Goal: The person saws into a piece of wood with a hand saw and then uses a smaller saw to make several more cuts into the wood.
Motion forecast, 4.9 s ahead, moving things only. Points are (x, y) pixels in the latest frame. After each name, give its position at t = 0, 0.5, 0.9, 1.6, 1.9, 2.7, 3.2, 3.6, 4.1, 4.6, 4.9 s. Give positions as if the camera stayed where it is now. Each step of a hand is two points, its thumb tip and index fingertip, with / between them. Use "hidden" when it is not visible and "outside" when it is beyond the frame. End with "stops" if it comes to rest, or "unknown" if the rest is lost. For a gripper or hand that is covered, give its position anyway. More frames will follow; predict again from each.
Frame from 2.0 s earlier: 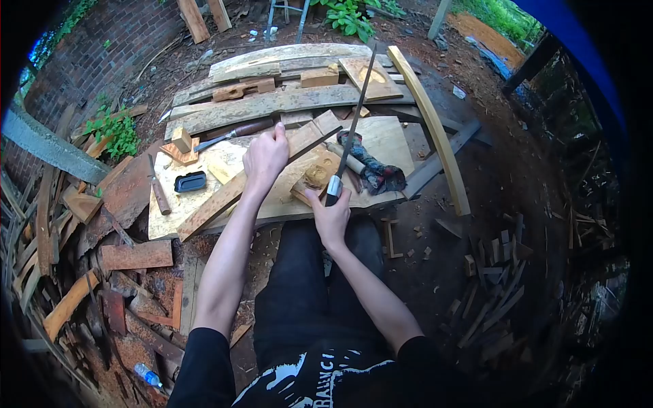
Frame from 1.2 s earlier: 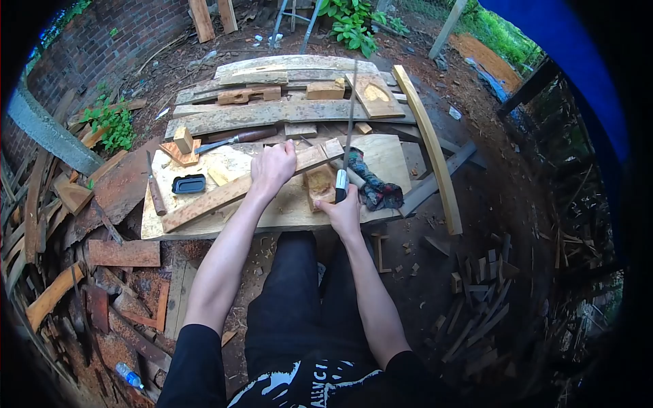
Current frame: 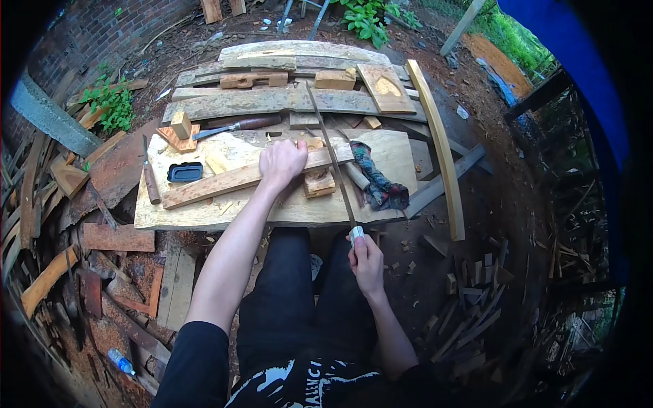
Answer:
long hand saw with silver collar: (338, 175) (332, 150) (342, 182) (335, 163) (339, 180) (333, 166) (349, 202) (340, 173) (330, 151) (346, 200) (334, 162)
right hand: (357, 237)/(348, 242) (352, 204)/(340, 214) (363, 246)/(353, 254) (352, 220)/(344, 232) (355, 242)/(351, 250) (350, 220)/(348, 229) (366, 263)/(363, 270) (359, 230)/(356, 246) (349, 199)/(342, 213) (367, 264)/(359, 272) (353, 212)/(347, 227)

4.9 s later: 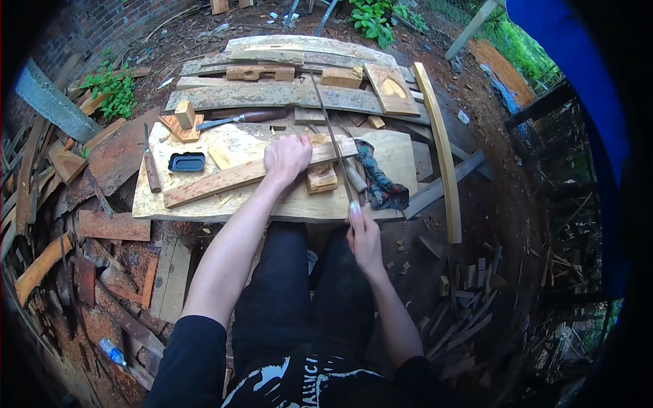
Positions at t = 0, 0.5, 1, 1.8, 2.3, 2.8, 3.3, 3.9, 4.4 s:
long hand saw with silver collar: (339, 159) (339, 160) (350, 218) (348, 179) (353, 222) (344, 169) (348, 178) (343, 164) (351, 205)
right hand: (355, 210)/(348, 225) (356, 218)/(350, 231) (367, 287)/(359, 290) (364, 244)/(357, 256) (366, 293)/(363, 290) (357, 228)/(349, 238) (364, 238)/(353, 247) (360, 219)/(349, 231) (365, 268)/(358, 272)

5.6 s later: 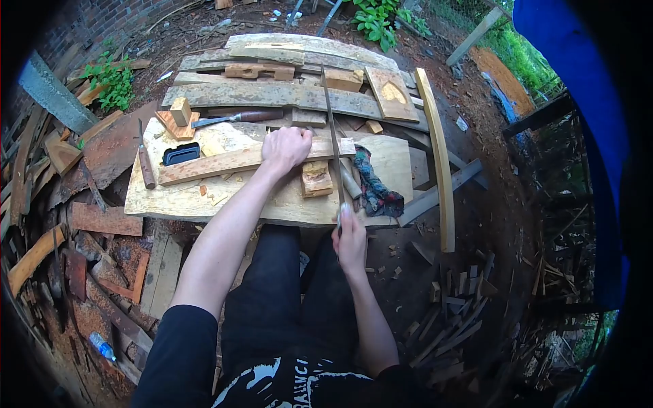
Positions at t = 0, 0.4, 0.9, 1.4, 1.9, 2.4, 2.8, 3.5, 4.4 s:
long hand saw with silver collar: (337, 155) (340, 174) (348, 204) (337, 152) (340, 154) (342, 205) (343, 180) (338, 148) (347, 194)
right hand: (344, 210)/(334, 224) (356, 230)/(341, 241) (365, 269)/(348, 279) (346, 195)/(333, 211) (345, 202)/(335, 216) (348, 269)/(344, 276) (353, 240)/(345, 254) (348, 196)/(336, 215) (363, 257)/(353, 272)

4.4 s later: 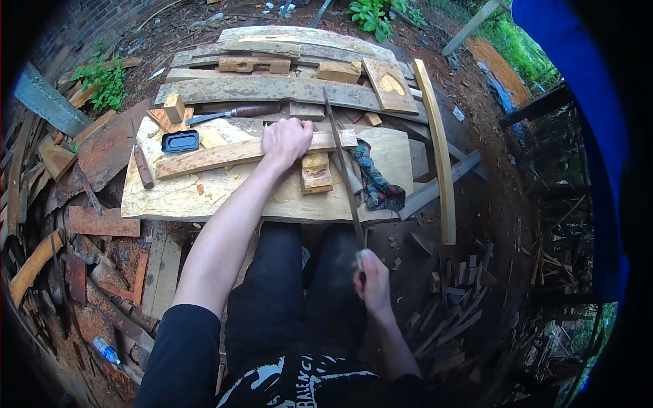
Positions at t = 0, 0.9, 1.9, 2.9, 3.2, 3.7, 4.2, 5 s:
long hand saw with silver collar: (349, 190) (344, 162) (340, 154) (342, 176) (338, 145) (342, 158) (351, 198) (343, 156)
right hand: (367, 253)/(356, 269) (362, 220)/(351, 236) (351, 205)/(339, 220) (354, 237)/(344, 249) (347, 195)/(334, 210) (361, 205)/(344, 221) (370, 262)/(354, 275) (358, 202)/(348, 224)

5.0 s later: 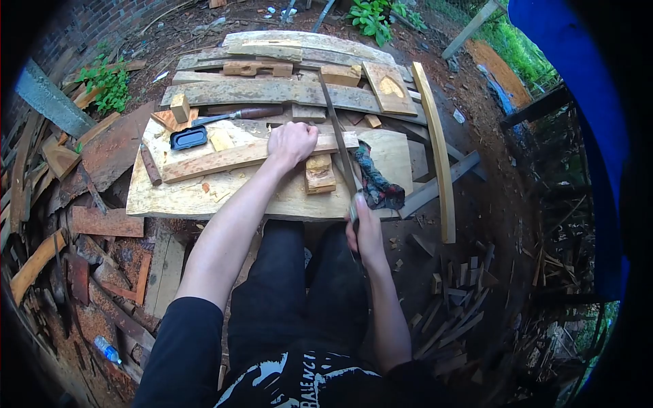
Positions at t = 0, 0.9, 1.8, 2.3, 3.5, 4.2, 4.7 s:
long hand saw with silver collar: (344, 155) (350, 190) (349, 189) (347, 179) (347, 174) (347, 194) (341, 159)
right hand: (359, 199)/(349, 220) (363, 257)/(358, 251) (364, 254)/(354, 254) (361, 241)/(347, 240) (367, 234)/(352, 236) (359, 265)/(350, 257) (352, 216)/(339, 221)

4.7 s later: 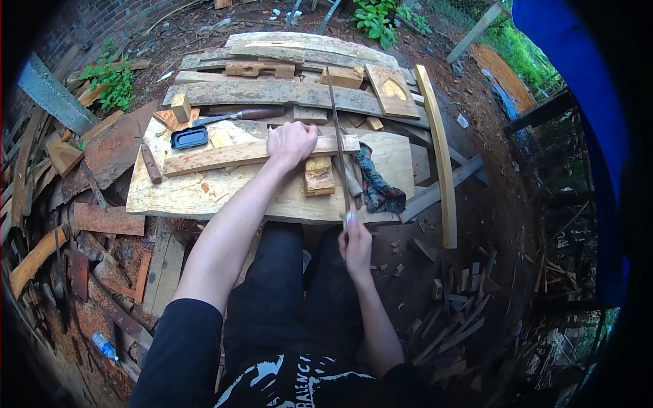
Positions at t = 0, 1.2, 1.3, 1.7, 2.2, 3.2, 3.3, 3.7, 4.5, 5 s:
long hand saw with silver collar: (341, 161) (345, 160) (349, 174) (353, 198) (344, 146) (341, 142) (342, 141) (343, 141) (347, 162) (348, 175)
right hand: (351, 219)/(338, 224) (357, 208)/(344, 213) (363, 230)/(348, 231) (362, 267)/(360, 255) (351, 184)/(343, 199) (348, 180)/(337, 198) (350, 178)/(338, 196) (350, 179)/(339, 194) (349, 213)/(344, 224) (357, 233)/(351, 236)

